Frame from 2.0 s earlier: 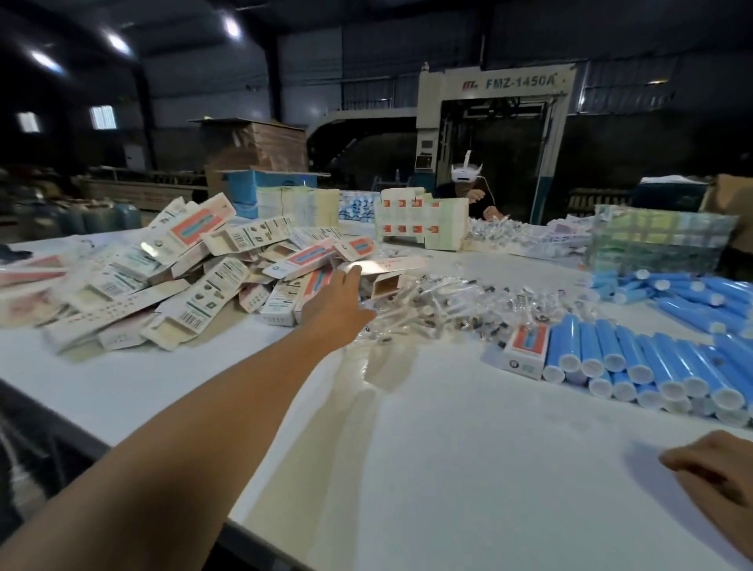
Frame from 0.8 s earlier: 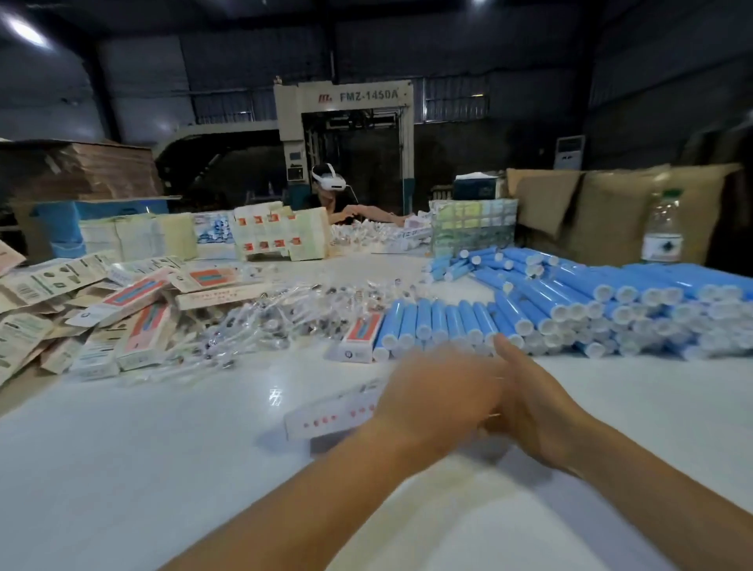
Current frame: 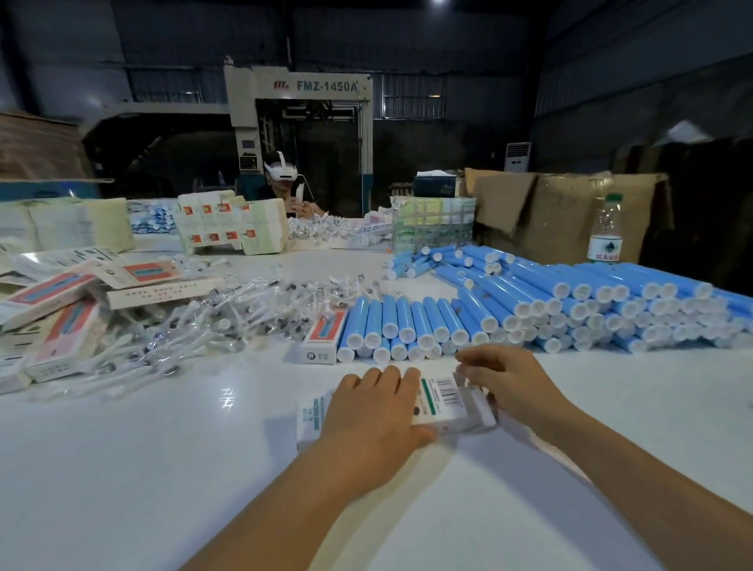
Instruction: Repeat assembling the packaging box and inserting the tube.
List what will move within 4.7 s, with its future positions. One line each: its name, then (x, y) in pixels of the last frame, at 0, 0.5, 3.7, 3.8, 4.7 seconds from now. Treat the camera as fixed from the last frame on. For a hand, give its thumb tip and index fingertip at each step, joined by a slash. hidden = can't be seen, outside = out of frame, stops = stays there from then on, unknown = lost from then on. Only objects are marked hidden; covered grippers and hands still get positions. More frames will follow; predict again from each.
white printed packaging box: (388, 411) (397, 410) hidden hidden (406, 399)
right hand: (462, 369)/(451, 360) (465, 299)/(465, 302) unknown

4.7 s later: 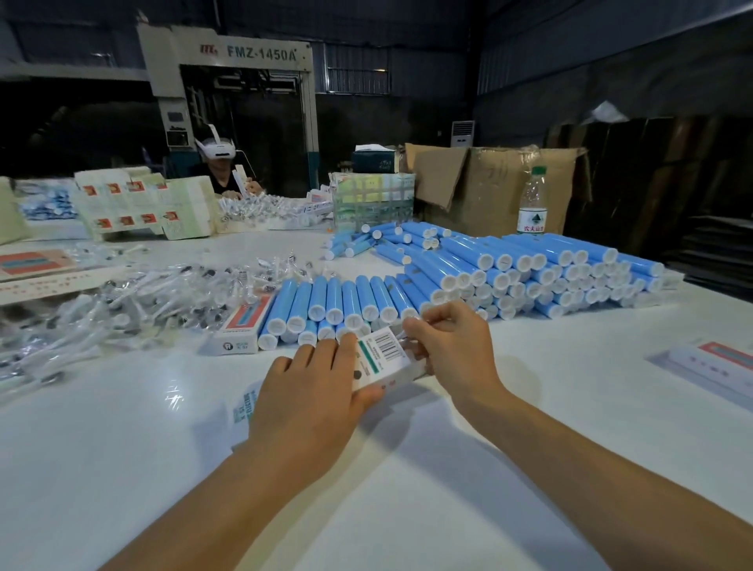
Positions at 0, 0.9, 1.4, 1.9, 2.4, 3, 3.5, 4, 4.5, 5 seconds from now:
white printed packaging box: (324, 384) (304, 382) (310, 390) (307, 375) (307, 392) (311, 390) (311, 394) (299, 390) (299, 387) (299, 370)
left hand: (383, 375)/(356, 316) (366, 368)/(333, 314) (379, 378)/(346, 315) (366, 364)/(330, 310) (371, 379)/(343, 317) (376, 385)/(344, 324) (382, 385)/(351, 318) (369, 375)/(338, 314) (371, 371)/(335, 311) (363, 341)/(327, 299)
right hand: (404, 316)/(419, 321) (389, 346)/(376, 341) (397, 339)/(374, 356) (400, 315)/(415, 290) (369, 347)/(363, 350) (394, 354)/(370, 351) (395, 354)/(364, 349) (385, 346)/(388, 359) (386, 342)/(382, 348) (382, 324)/(377, 309)

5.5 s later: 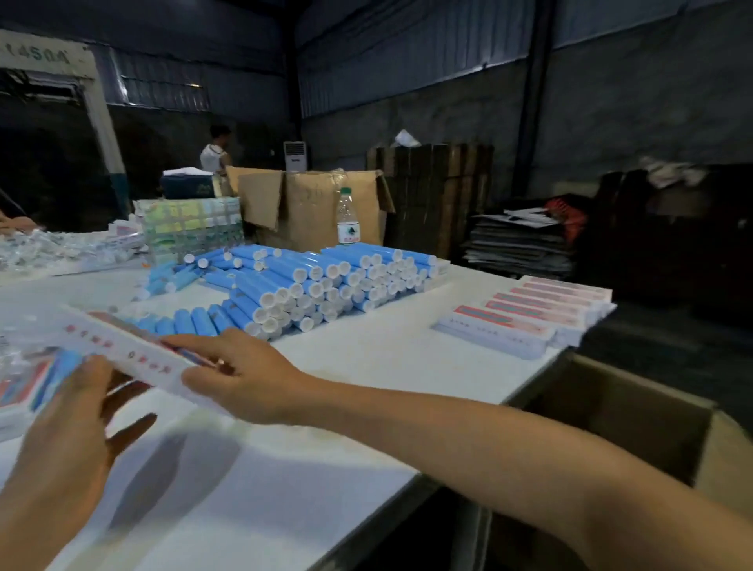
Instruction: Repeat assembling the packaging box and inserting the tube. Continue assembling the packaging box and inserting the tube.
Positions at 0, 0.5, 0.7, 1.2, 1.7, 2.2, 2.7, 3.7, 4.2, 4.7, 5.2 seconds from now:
white printed packaging box: (139, 357) (473, 335) (468, 337) (444, 345) stops
white printed packaging box: hidden hidden hidden hidden hidden hidden hidden (157, 417) (142, 454) (146, 445) (125, 425)
blue tube with white cap: hidden hidden hidden hidden hidden hidden hidden hidden hidden (250, 284) (261, 321)
right hand: (186, 362)/(169, 326) (489, 341)/(481, 321) (445, 326)/(438, 311) (191, 404)/(200, 416) unknown

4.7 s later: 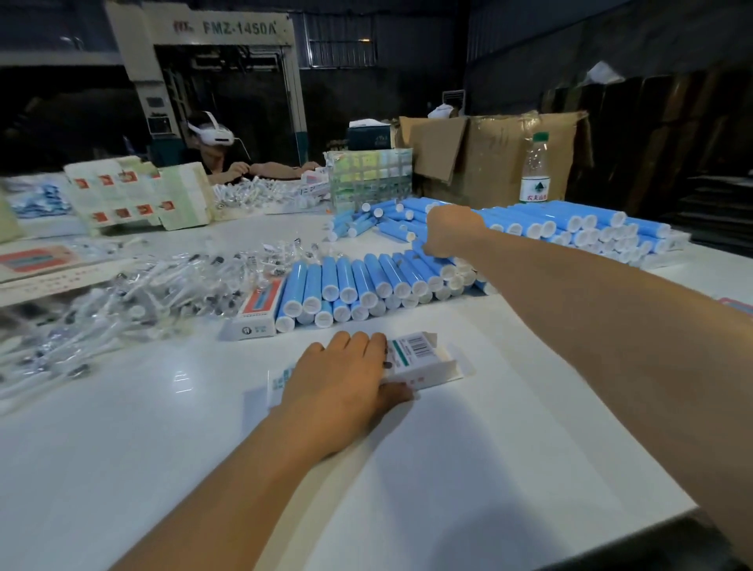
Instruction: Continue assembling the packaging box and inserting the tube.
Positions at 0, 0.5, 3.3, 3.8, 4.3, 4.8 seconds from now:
white printed packaging box: (359, 372) (347, 350) (342, 364) (345, 351) (324, 341) (331, 346)
blue tube with white cap: (445, 235) (464, 276) hidden hidden hidden hidden
clear wrapped applicator: hidden hidden (388, 271) (424, 306) hidden hidden
left hand: (418, 382)/(385, 339) (392, 351)/(358, 303) (385, 363)/(355, 321) (390, 351)/(352, 302) (370, 331)/(326, 291) (385, 339)/(342, 286)
right hand: (434, 240)/(442, 239) (461, 282)/(522, 223) (398, 239)/(402, 237) (435, 289)/(442, 294) (422, 289)/(413, 306) (409, 304)/(406, 277)

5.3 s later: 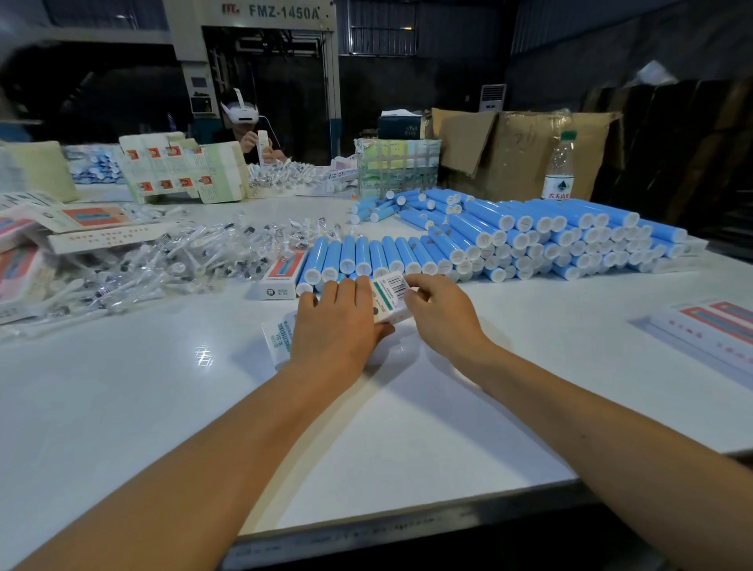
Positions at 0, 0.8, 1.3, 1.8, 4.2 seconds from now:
white printed packaging box: (339, 316) (342, 321) (348, 313) (342, 312) outside
left hand: (391, 315)/(357, 267) (402, 312)/(371, 266) (390, 323)/(361, 272) (391, 308)/(357, 257) (352, 330)/(364, 324)
right hand: (408, 285)/(397, 277) (408, 274)/(395, 295) (417, 287)/(400, 278) (410, 278)/(407, 289) (628, 304)/(625, 282)

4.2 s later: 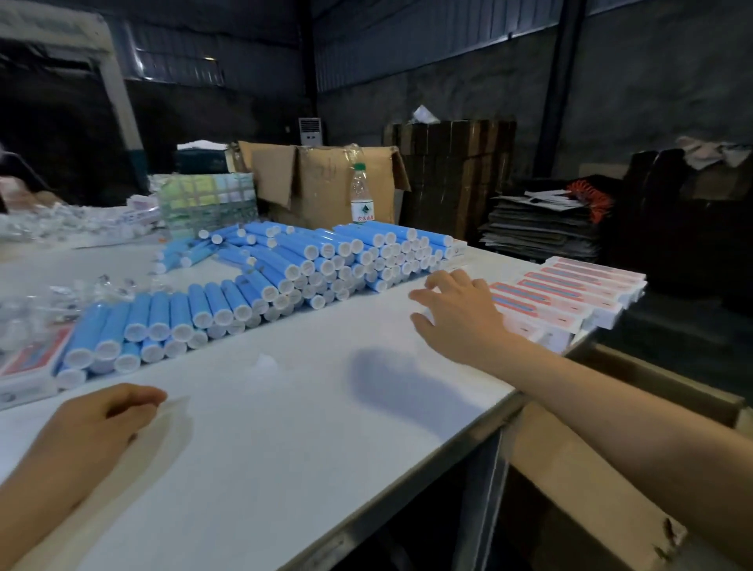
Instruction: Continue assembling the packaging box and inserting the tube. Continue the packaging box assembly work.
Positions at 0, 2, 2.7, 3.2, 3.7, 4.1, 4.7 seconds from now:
white printed packaging box: (488, 326) hidden (438, 319) stops
white printed packaging box: hidden hidden (286, 420) (180, 406) (125, 421) (133, 416) (136, 408)
blue tube with white cap: hidden hidden hidden hidden hidden (251, 277) (255, 261)

